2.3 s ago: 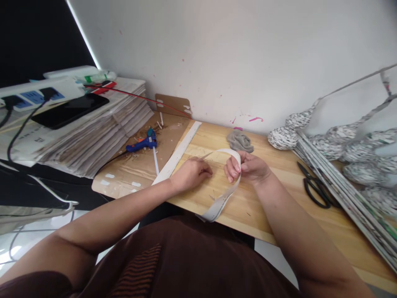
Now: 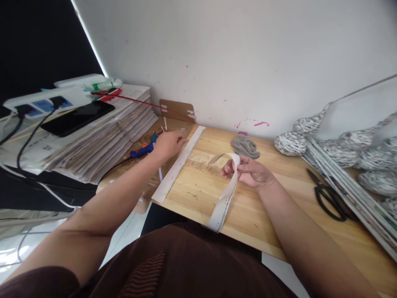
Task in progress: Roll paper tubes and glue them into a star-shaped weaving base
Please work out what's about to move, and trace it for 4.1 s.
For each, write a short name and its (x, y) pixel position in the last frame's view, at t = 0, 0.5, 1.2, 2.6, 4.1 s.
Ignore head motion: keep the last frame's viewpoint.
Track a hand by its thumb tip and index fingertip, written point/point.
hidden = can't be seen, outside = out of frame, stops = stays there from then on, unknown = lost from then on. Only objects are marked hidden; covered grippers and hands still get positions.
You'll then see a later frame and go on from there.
white paper strip: (233, 184) (224, 182) (217, 180) (210, 184) (213, 184)
left hand: (185, 140)/(182, 143) (214, 175)/(220, 165) (221, 134)/(227, 134) (234, 153)/(230, 154) (231, 154)/(233, 158)
right hand: (239, 168)/(234, 167) (229, 171)/(222, 170) (214, 190)/(212, 185) (240, 151)/(238, 151) (247, 145)/(250, 158)

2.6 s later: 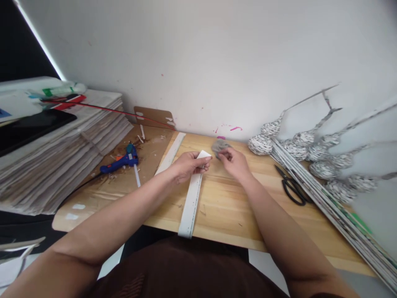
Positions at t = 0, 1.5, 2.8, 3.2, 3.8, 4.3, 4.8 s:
right hand: (220, 155)/(218, 155) (225, 149)/(229, 161) (214, 155)/(210, 158) (211, 157)/(209, 163) (212, 157)/(210, 162) stops

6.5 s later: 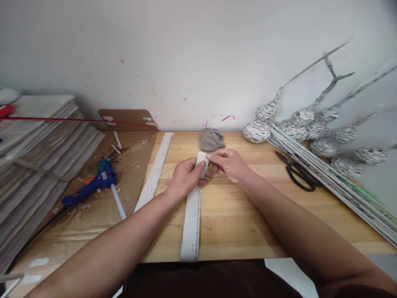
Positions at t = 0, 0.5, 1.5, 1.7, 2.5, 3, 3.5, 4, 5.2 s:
left hand: (208, 161)/(209, 168) (207, 162)/(210, 167) (210, 163)/(209, 167) (211, 164)/(210, 168) (209, 163)/(210, 168) (211, 171)/(212, 170) (212, 165)/(211, 170) (213, 170)/(212, 171) (213, 170)/(214, 176)

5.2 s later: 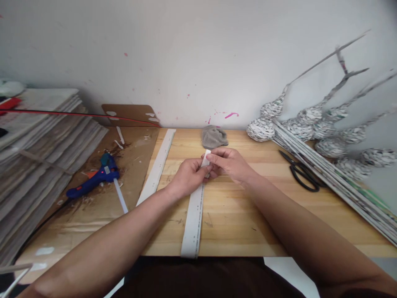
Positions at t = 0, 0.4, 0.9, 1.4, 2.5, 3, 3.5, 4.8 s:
left hand: (215, 167)/(216, 173) (219, 174)/(218, 171) (221, 172)/(220, 181) (220, 168)/(223, 175) (222, 173)/(223, 182) stops
right hand: (206, 156)/(206, 159) (207, 155)/(214, 160) (206, 155)/(219, 160) (207, 158)/(209, 163) (207, 156)/(217, 160) (210, 152)/(218, 156) (208, 154)/(215, 160) (210, 159)/(217, 163)

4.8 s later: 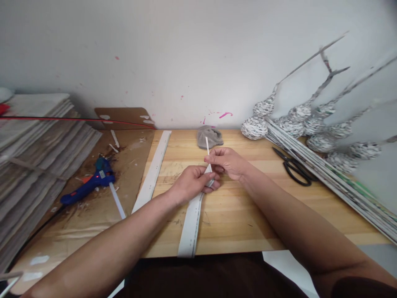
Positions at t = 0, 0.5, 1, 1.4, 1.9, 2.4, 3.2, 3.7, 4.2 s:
white paper strip: (194, 203) (194, 203) (194, 202) (196, 201) (195, 200) (196, 201) (197, 199) (194, 187) (194, 188)
left hand: (219, 172)/(220, 178) (219, 173)/(219, 180) (220, 173)/(220, 180) (220, 173)/(221, 180) (217, 170)/(218, 176) (218, 173)/(220, 176) (216, 169)/(213, 172) (203, 154)/(203, 156) (202, 154)/(201, 157)
right hand: (205, 158)/(213, 163) (206, 155)/(204, 161) (205, 158)/(207, 160) (213, 144)/(215, 136) (216, 139)/(216, 147) (206, 155)/(203, 160) (206, 153)/(202, 157) (201, 157)/(200, 154) (203, 160)/(198, 154)

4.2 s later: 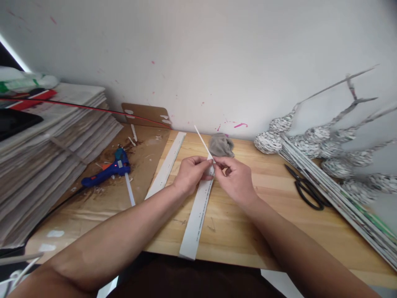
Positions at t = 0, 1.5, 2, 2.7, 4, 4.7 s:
white paper strip: (203, 191) (199, 191) (202, 196) (200, 199) (201, 197) (204, 200)
left hand: (216, 160)/(214, 163) (211, 153)/(208, 160) (225, 172)/(221, 173) (225, 175)/(221, 176) (225, 174)/(222, 176) (229, 183)/(226, 182)
right hand: (216, 165)/(211, 160) (213, 170)/(205, 158) (219, 158)/(214, 160) (220, 157)/(222, 165) (216, 162)/(219, 168) (219, 162)/(224, 167)

